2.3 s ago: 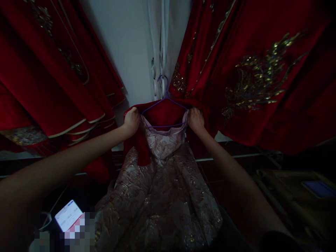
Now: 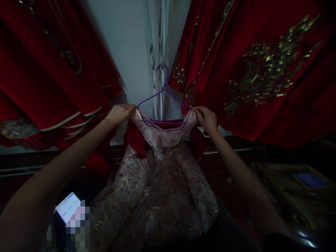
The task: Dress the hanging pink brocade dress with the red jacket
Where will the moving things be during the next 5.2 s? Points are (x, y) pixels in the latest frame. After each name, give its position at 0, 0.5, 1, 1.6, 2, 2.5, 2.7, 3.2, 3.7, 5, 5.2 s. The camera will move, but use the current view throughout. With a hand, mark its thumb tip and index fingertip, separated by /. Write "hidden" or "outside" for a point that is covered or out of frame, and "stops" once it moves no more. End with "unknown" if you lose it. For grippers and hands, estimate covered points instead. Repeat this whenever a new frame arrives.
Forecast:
red jacket: (138, 140) (138, 140) (138, 140) (138, 140) (138, 140) (138, 140) (138, 140) (138, 140) (138, 140) (133, 136) (130, 131)
left hand: (133, 111)/(132, 111) (153, 138)/(154, 136) (173, 139)/(171, 136) (168, 140)/(165, 137) (171, 140)/(168, 139) (178, 139)/(176, 140) (176, 139)/(173, 142) (123, 121)/(122, 120) (123, 115)/(123, 114) (131, 113)/(127, 116) (124, 103)/(122, 106)
right hand: (198, 110)/(194, 108) (194, 131)/(192, 130) (214, 123)/(211, 122) (213, 123)/(212, 122) (206, 116)/(204, 115) (193, 105)/(191, 105) (190, 106)/(188, 107) (192, 105)/(191, 108) stops

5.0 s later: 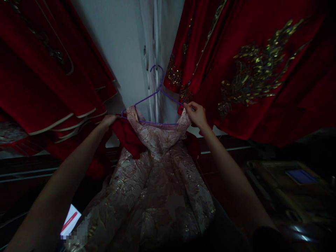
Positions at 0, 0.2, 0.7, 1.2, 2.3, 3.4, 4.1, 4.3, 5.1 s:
red jacket: (128, 138) (125, 133) (142, 113) (145, 119) (130, 130) (150, 124) (153, 122) (155, 122) (158, 128)
pink brocade dress: (156, 185) (155, 186) (153, 189) (153, 189) (152, 192) (153, 195) stops
left hand: (125, 115)/(122, 118) (118, 105)/(116, 107) (135, 96)/(131, 94) (126, 114)/(120, 108) (146, 147)/(144, 146) (147, 107)/(140, 100) (140, 108)/(140, 103) (141, 109)/(141, 104) (143, 111)/(140, 106)
right hand: (186, 104)/(186, 109) (186, 104)/(186, 110) (185, 106)/(185, 112) (185, 107)/(187, 110) (182, 108)/(184, 112) (175, 93)/(178, 88) (203, 114)/(203, 106) (214, 104)/(212, 100) (162, 143)/(159, 136)

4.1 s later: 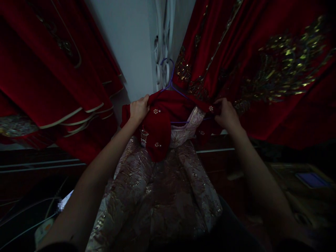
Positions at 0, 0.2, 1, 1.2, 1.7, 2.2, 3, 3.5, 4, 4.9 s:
red jacket: (164, 119) (165, 118) (167, 125) (168, 125) (165, 119) (165, 125) stops
left hand: (149, 104)/(149, 99) (149, 105)/(149, 99) (152, 107)/(148, 101) (152, 104)/(146, 94) (147, 121)/(144, 110) (160, 124)/(160, 122) (165, 121)/(162, 119) (168, 124)/(168, 122) (169, 125)/(168, 122) (171, 127)/(171, 126)
right hand: (215, 112)/(215, 104) (228, 101)/(225, 97) (170, 140)/(167, 133) (180, 139)/(184, 127) (182, 118)/(186, 110) (169, 122)/(168, 120) (172, 122)/(174, 118) (173, 122)/(175, 120) (172, 123)/(174, 122) (172, 126)/(175, 122)

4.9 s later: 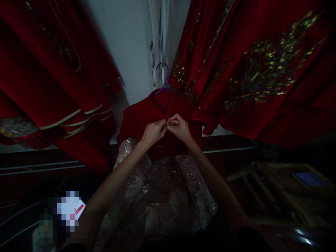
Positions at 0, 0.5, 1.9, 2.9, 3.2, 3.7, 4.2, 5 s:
left hand: (166, 127)/(166, 126) (167, 129)/(168, 124) (153, 136)/(150, 133) (151, 133)/(151, 130) (153, 134)/(152, 130) (153, 134)/(151, 131) (154, 135)/(153, 133) (162, 152)/(161, 141)
right hand: (167, 126)/(170, 122) (166, 122)/(169, 117) (187, 138)/(185, 134) (156, 131)/(154, 129) (156, 130)/(154, 128) (155, 131)/(153, 129) (157, 133)/(157, 128) (171, 148)/(170, 139)

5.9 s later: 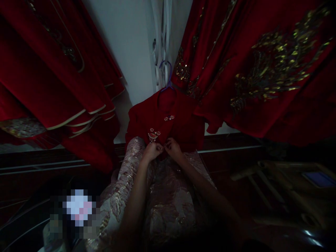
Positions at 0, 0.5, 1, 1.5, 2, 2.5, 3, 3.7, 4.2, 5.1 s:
left hand: (162, 151)/(164, 149) (163, 151)/(164, 148) (164, 150)/(163, 152) (163, 151)/(163, 150) (165, 151)/(162, 150) (159, 150)/(161, 147) (166, 150)/(163, 148) (166, 148)/(161, 148) (155, 133)/(156, 133) (158, 132)/(160, 133)
right hand: (166, 146)/(167, 140) (170, 148)/(170, 146) (166, 148)/(167, 146) (167, 149)/(167, 146) (166, 149)/(168, 146) (176, 147)/(175, 143) (167, 149)/(169, 147) (167, 149)/(168, 148) (173, 152)/(175, 149) (174, 152)/(176, 149)

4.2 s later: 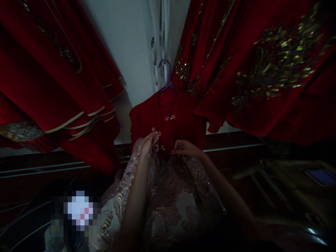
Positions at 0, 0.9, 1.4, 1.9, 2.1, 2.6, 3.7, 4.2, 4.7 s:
red jacket: (168, 123) (168, 123) (170, 123) (171, 124) (171, 123) (169, 122) (165, 114) (140, 148) (140, 148)
pink brocade dress: (165, 193) (165, 193) (165, 193) (165, 193) (165, 193) (165, 193) (165, 193) (167, 181) (168, 182)
left hand: (155, 133)/(156, 133) (158, 132)/(160, 134) (174, 119)/(171, 116) (175, 122)/(174, 119) (173, 120)/(175, 118) (164, 130)/(162, 129) (131, 116)/(133, 112) (131, 111)/(130, 117) (140, 111)/(140, 109)
right hand: (173, 152)/(176, 150) (175, 152)/(177, 150) (184, 155)/(183, 153) (188, 156)/(182, 151) (187, 154)/(182, 151) (163, 111)/(171, 106) (199, 111)/(201, 106) (198, 110)/(197, 111) (199, 106)/(196, 104)

